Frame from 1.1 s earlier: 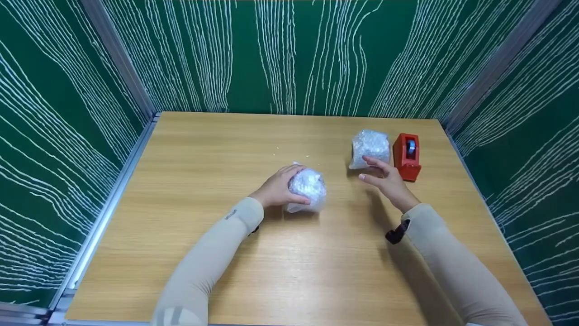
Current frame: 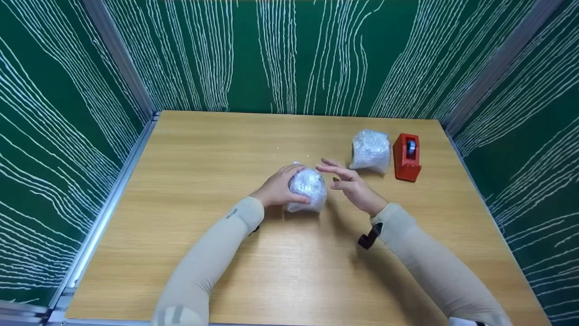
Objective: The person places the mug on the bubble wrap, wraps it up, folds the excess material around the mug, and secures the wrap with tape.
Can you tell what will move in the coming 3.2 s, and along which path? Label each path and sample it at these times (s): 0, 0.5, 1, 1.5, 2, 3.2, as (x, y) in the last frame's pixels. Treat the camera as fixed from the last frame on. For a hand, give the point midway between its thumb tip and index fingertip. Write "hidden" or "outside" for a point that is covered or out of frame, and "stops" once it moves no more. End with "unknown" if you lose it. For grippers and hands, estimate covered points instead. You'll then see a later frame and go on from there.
strip of clear tape: (326, 176) (313, 179) (314, 176) (312, 177) (312, 176) hidden

